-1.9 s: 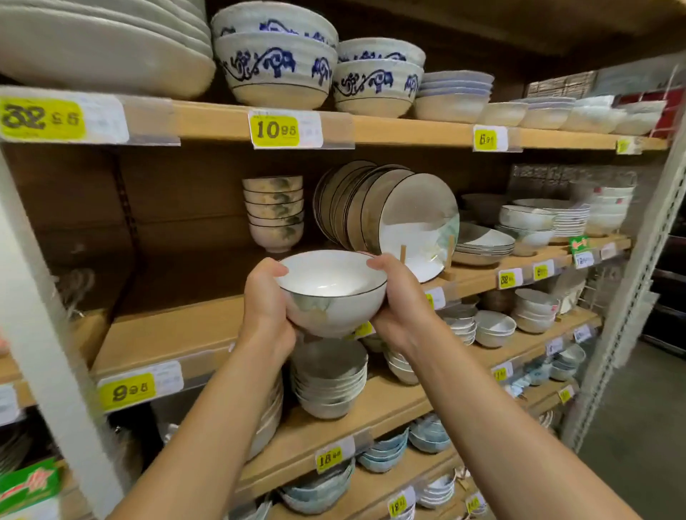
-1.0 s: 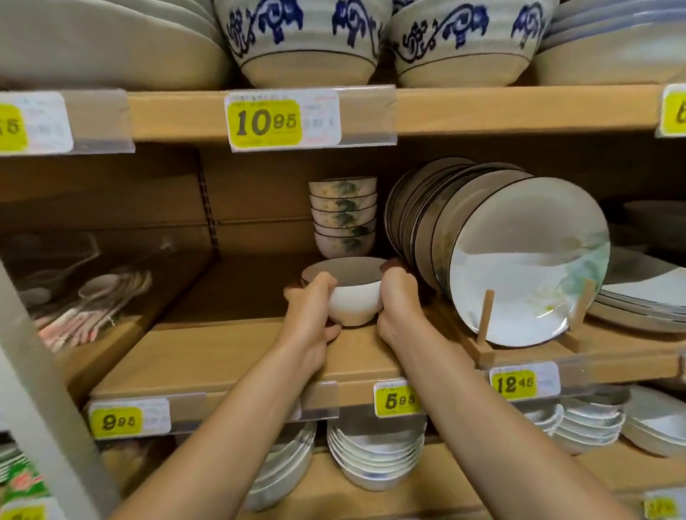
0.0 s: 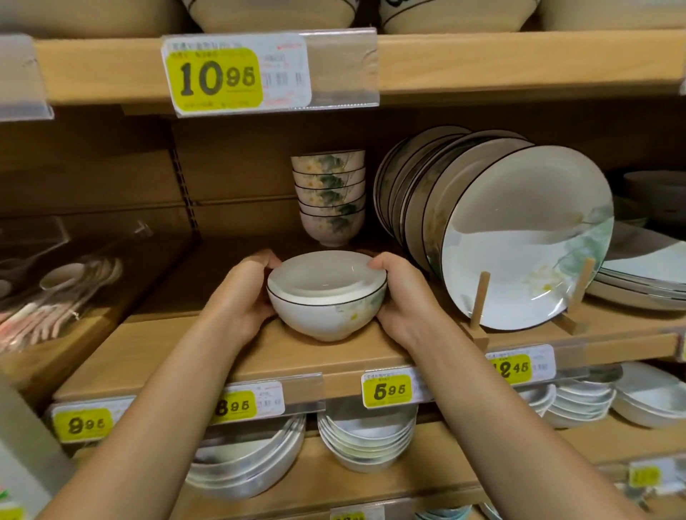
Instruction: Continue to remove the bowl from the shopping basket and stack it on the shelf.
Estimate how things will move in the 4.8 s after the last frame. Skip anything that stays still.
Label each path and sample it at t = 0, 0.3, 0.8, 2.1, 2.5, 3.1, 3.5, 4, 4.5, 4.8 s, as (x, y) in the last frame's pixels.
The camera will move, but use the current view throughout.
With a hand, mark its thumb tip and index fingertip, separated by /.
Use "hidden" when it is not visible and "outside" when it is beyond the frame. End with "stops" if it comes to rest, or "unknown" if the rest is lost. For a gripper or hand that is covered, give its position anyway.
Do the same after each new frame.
white floral bowl with dark rim: (327, 294) (336, 296) (345, 295) (342, 264) (335, 249) (335, 248) (344, 248) stops
left hand: (280, 271)/(286, 265) (302, 293)/(306, 276) (305, 283)/(313, 274) (297, 263)/(312, 254) (303, 233)/(313, 236) (300, 233)/(311, 238) (268, 260)/(276, 256) outside unknown
right hand: (365, 273)/(352, 263) (373, 280)/(374, 259) (384, 275)/(384, 257) (387, 248)/(378, 254) (369, 225)/(361, 235) (366, 227)/(361, 235) (370, 251)/(358, 252) (286, 435)/(230, 456) outside outside

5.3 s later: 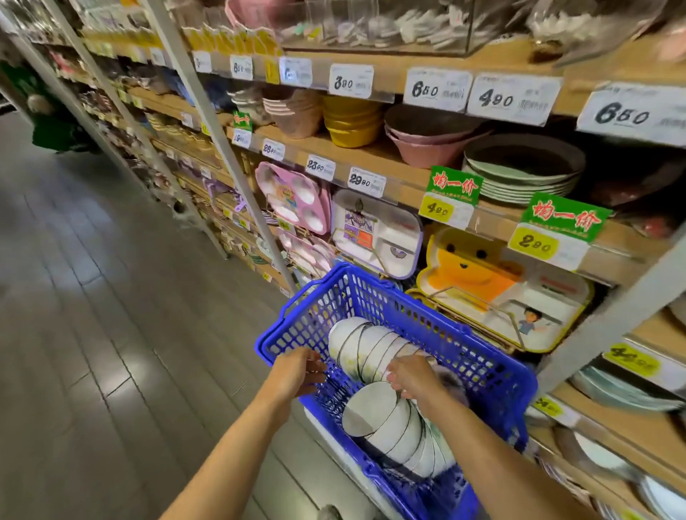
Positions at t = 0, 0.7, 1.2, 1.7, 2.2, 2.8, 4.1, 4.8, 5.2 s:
white floral bowl with dark rim: (371, 410) (371, 415) (373, 424) (373, 380) (394, 302) (442, 241) hidden hidden hidden
left hand: (310, 355)/(323, 360) (352, 393)/(354, 395) (352, 398)/(364, 403) (348, 362)/(363, 368) (361, 295)/(374, 299) (412, 221)/(435, 209) unknown
right hand: (392, 368)/(387, 374) (400, 398)/(404, 393) (400, 398)/(401, 398) (391, 353)/(392, 341) (417, 273)/(412, 254) (489, 203)/(489, 195) unknown

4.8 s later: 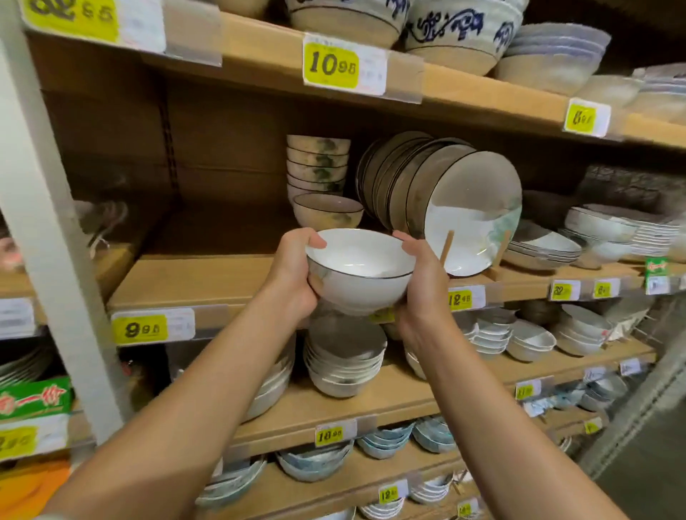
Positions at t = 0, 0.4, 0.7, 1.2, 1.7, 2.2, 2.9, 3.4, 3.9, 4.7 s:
white floral bowl with dark rim: (360, 270) (344, 255) (343, 255) (339, 254) (335, 253) (336, 252) (333, 254) (337, 209) (322, 186) (319, 200)
left hand: (326, 246)/(342, 238) (319, 238)/(325, 231) (318, 241)/(325, 232) (310, 221)/(314, 220) (316, 223)/(327, 219) (312, 227)/(325, 225) (307, 240)/(293, 228) (338, 200)/(301, 189) (315, 163)/(303, 166) (309, 186)/(306, 189)
right hand: (402, 246)/(391, 231) (380, 237)/(373, 220) (388, 226)/(385, 214) (381, 231)/(386, 213) (375, 234)/(382, 215) (373, 234)/(379, 219) (388, 234)/(383, 230) (390, 198)/(385, 195) (366, 164)/(357, 171) (358, 185)/(352, 191)

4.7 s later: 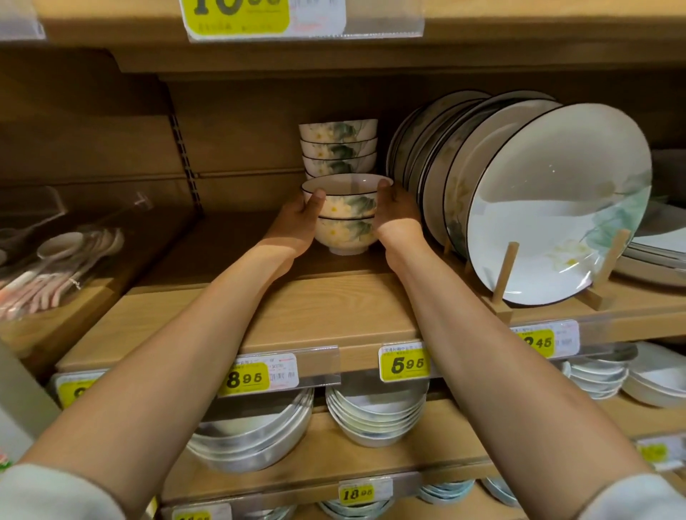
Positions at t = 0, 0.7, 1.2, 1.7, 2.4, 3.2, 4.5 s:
left hand: (320, 188)/(322, 191) (321, 197)/(314, 200) (310, 193)/(301, 199) (161, 281)/(219, 274) unknown
right hand: (384, 180)/(381, 186) (388, 189)/(385, 197) (381, 196)/(387, 204) (407, 267)/(373, 266) outside outside outside

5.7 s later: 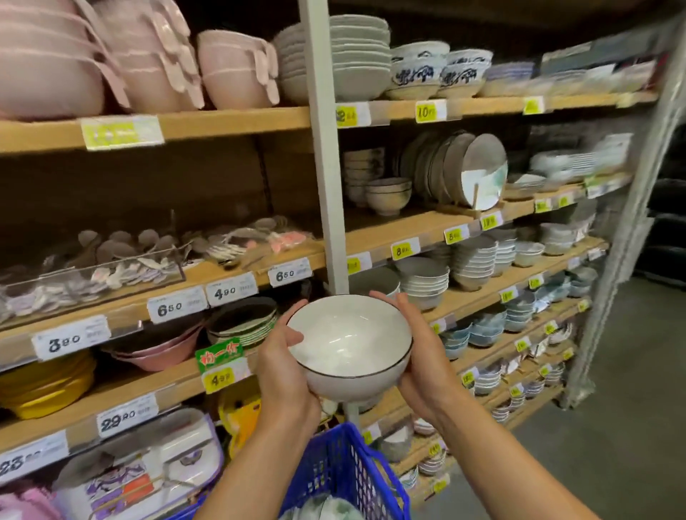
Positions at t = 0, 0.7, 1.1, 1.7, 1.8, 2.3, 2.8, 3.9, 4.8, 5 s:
white floral bowl with dark rim: (349, 347) (493, 260) (455, 227) (420, 218) (415, 217) (414, 215) stops
left hand: (300, 335)/(311, 302) (475, 240)/(481, 233) (444, 214)/(437, 209) (411, 205)/(426, 198) (409, 203)/(417, 198) (411, 203)/(405, 200) (410, 199)/(413, 197) (412, 201)/(403, 195) (410, 198)/(398, 196) (406, 198)/(386, 200)
right hand: (396, 295)/(366, 295) (539, 235)/(528, 216) (485, 208)/(481, 193) (442, 203)/(428, 192) (439, 202)/(424, 192) (436, 194)/(428, 192) (439, 194)/(430, 189) (436, 197)/(425, 193) (437, 191)/(428, 191) (443, 188)/(435, 188)

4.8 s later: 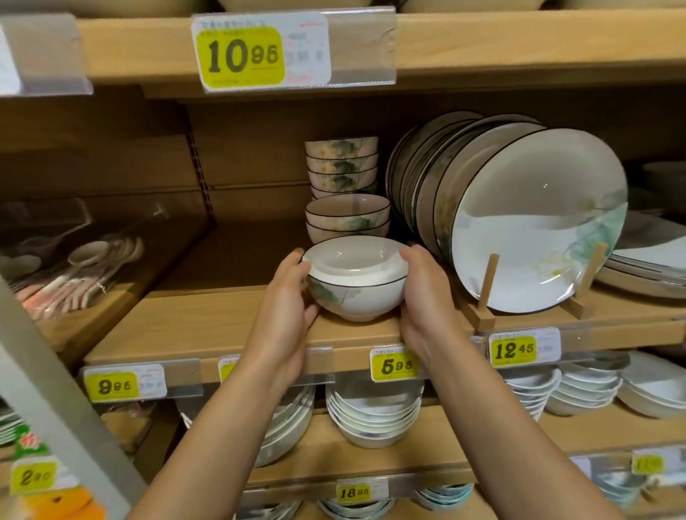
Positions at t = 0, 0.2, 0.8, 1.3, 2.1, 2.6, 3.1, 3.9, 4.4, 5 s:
white floral bowl with dark rim: (356, 277) (356, 279) (361, 278) (365, 280) (342, 170) (344, 186) (347, 195) (345, 201) (344, 200) (323, 208)
left hand: (309, 263)/(309, 248) (300, 261)/(288, 251) (333, 279)/(306, 244) (330, 284)/(315, 248) (298, 157)/(302, 143) (315, 173)/(324, 171) (315, 190)/(322, 187) (316, 195)/(325, 196) (313, 195)/(320, 195) (209, 240)/(246, 229)
right hand: (401, 250)/(400, 241) (402, 252)/(410, 240) (407, 255)/(409, 240) (407, 267)/(394, 249) (386, 140)/(382, 146) (384, 160)/(388, 160) (383, 180)/(390, 176) (384, 181)/(386, 182) (378, 177)/(385, 184) (384, 231)/(346, 235)

